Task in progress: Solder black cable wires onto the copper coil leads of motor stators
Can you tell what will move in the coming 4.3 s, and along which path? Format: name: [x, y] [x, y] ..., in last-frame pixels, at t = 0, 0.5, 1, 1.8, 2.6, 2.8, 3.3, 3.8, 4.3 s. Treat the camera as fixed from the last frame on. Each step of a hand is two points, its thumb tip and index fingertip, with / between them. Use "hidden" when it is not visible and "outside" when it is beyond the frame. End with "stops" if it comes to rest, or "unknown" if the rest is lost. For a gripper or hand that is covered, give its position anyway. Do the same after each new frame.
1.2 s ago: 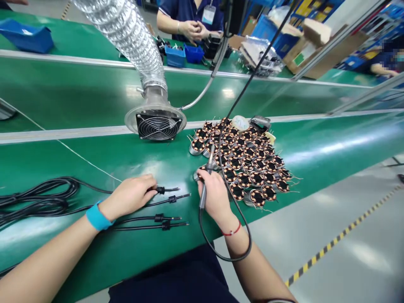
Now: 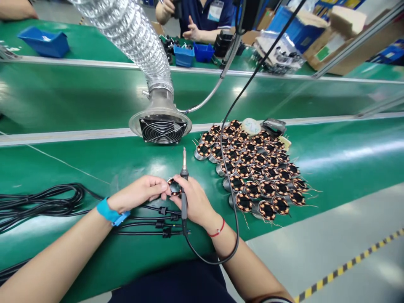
gray soldering iron: [184, 192] [183, 192] [181, 193] [191, 198] [187, 198] [184, 204] [205, 196] [207, 206] [205, 205]
coiled black cable: [66, 195] [62, 198] [62, 198] [64, 198] [59, 199] [58, 199] [66, 197] [76, 191] [77, 191]
left hand: [168, 186]/[165, 197] [164, 177]/[163, 183] [164, 183]/[160, 191] [164, 199]/[161, 197] [166, 194]/[165, 214] [166, 196]/[164, 219] [170, 182]/[166, 189] stops
right hand: [172, 197]/[173, 178] [171, 198]/[171, 178] [171, 199]/[169, 179] [178, 198]/[181, 178] [166, 196]/[174, 178] [169, 201]/[171, 187] [190, 189]/[191, 173] [195, 201]/[190, 192] [192, 203]/[188, 193]

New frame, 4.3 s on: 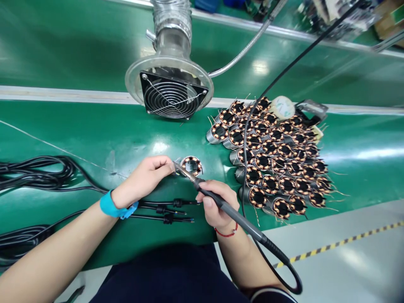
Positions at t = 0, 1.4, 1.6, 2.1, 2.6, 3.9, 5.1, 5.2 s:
gray soldering iron: [222, 205] [225, 201] [224, 201] [214, 190] [202, 179] [190, 182] [218, 225] [217, 226]
coiled black cable: [58, 168] [60, 169] [58, 169] [48, 173] [38, 177] [39, 180] [60, 175] [60, 174]
left hand: [175, 166]/[169, 175] [171, 163]/[169, 170] [172, 163]/[171, 170] [171, 163]/[172, 168] [166, 164]/[170, 168] [172, 175]/[173, 180] [168, 173]/[168, 181] [167, 173]/[168, 181]
right hand: [205, 198]/[200, 185] [211, 195]/[207, 181] [208, 194]/[204, 180] [201, 186]/[206, 168] [182, 169]/[184, 149] [180, 175]/[170, 163] [202, 215]/[203, 205] [201, 214]/[202, 205]

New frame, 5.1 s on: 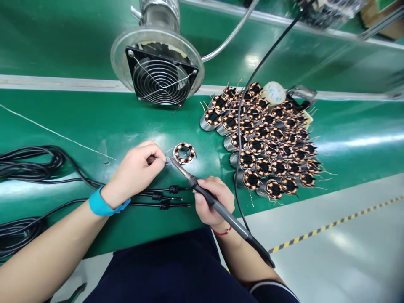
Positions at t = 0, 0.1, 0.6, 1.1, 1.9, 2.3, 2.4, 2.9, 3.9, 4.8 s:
gray soldering iron: [213, 202] [212, 202] [210, 205] [209, 203] [215, 202] [199, 173] [190, 168] [191, 168] [190, 164] [213, 202]
coiled black cable: [47, 159] [48, 158] [51, 158] [52, 158] [50, 158] [47, 159] [46, 159] [37, 161] [38, 161] [55, 159]
left hand: [162, 158]/[163, 166] [162, 158]/[163, 166] [162, 159]/[163, 166] [162, 159]/[163, 165] [163, 157]/[164, 164] [162, 157]/[163, 164] [162, 157]/[163, 164] [164, 159]/[173, 160] [161, 159]/[163, 164] [162, 158]/[163, 163]
right hand: [197, 194]/[198, 184] [197, 194]/[197, 184] [195, 195]/[195, 185] [194, 194]/[195, 184] [196, 193]/[200, 177] [186, 164]/[182, 143] [179, 164]/[175, 143] [177, 162]/[179, 139] [178, 155]/[171, 139] [196, 193]/[199, 186]

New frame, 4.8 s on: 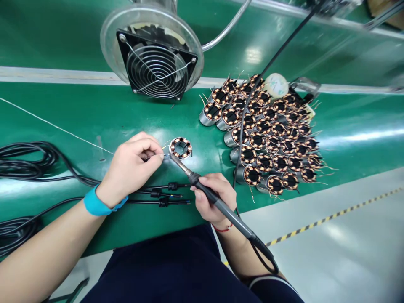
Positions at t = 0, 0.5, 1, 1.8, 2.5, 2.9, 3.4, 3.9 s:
gray soldering iron: [213, 199] [212, 199] [215, 199] [213, 203] [195, 155] [192, 152] [186, 158] [186, 160]
copper-wound motor stator: [181, 149] [181, 149] [181, 149] [181, 149] [179, 150] [177, 149] [177, 156] [176, 158]
coiled black cable: [43, 156] [43, 156] [40, 156] [39, 156] [36, 158] [26, 158] [20, 158] [27, 157]
left hand: [160, 154]/[161, 159] [160, 154]/[162, 159] [160, 155]/[162, 159] [160, 154]/[162, 158] [159, 154]/[162, 158] [161, 155]/[162, 157] [158, 148]/[152, 158] [162, 150]/[157, 161]
right hand: [196, 190]/[199, 183] [195, 191]/[197, 184] [196, 189]/[197, 177] [196, 194]/[196, 183] [178, 156]/[176, 131] [179, 154]/[175, 134] [174, 161]/[168, 137] [169, 167]/[169, 138]

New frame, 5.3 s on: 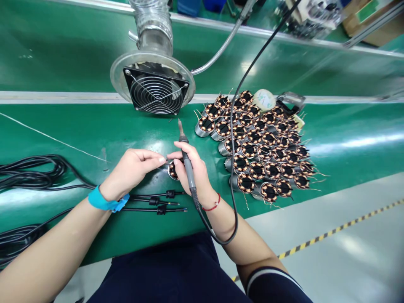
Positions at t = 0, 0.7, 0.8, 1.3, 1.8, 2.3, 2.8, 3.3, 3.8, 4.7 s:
gray soldering iron: [188, 168] [182, 169] [181, 172] [189, 182] [246, 190] [203, 161] [185, 163] [192, 166] [207, 188] [204, 165]
copper-wound motor stator: [174, 170] [172, 168] [174, 167] [164, 153] [147, 138] stops
copper-wound motor stator: [244, 183] [244, 183] [244, 183] [244, 183] [216, 176] [184, 168] [170, 165] stops
left hand: [168, 160]/[165, 164] [168, 167]/[164, 175] [159, 157]/[161, 171] [145, 138]/[145, 139] [88, 95]/[102, 115] [155, 179]/[157, 180] [152, 161]/[150, 170] [160, 150]/[162, 157] [153, 170]/[153, 177] [159, 178]/[160, 180]
right hand: [177, 162]/[174, 144] [171, 173]/[165, 152] [172, 169]/[165, 155] [182, 174]/[174, 159] [240, 195]/[238, 183] [203, 170]/[188, 154] [175, 176]/[168, 154] [180, 176]/[178, 152] [209, 191]/[198, 181] [190, 168]/[196, 152]

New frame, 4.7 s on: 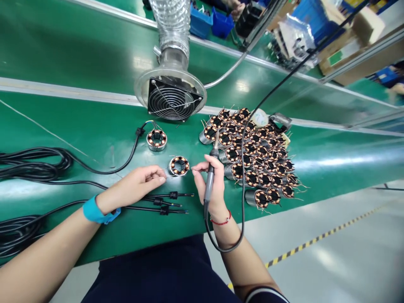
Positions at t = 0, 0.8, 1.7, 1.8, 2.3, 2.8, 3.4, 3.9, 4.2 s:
gray soldering iron: [211, 170] [203, 170] [184, 170] [184, 170] [186, 170] [210, 170] [222, 176] [218, 178] [212, 178]
copper-wound motor stator: [179, 167] [177, 166] [174, 167] [174, 167] [177, 169] [194, 165] [202, 164] stops
coiled black cable: [76, 182] [76, 182] [76, 182] [76, 182] [76, 182] [77, 181] [77, 182] [71, 188] [74, 188]
left hand: [167, 179]/[166, 182] [167, 180]/[167, 183] [169, 178]/[173, 182] [164, 172]/[165, 169] [174, 163]/[171, 170] [169, 190]/[162, 194] [161, 177]/[159, 180] [162, 182]/[158, 191] [163, 178]/[158, 186]
right hand: [197, 171]/[205, 157] [190, 174]/[196, 157] [173, 176]/[172, 155] [172, 177]/[173, 155] [174, 178]/[175, 156] [198, 172]/[202, 151] [201, 173]/[212, 152] [194, 181]/[204, 152] [189, 176]/[198, 154]

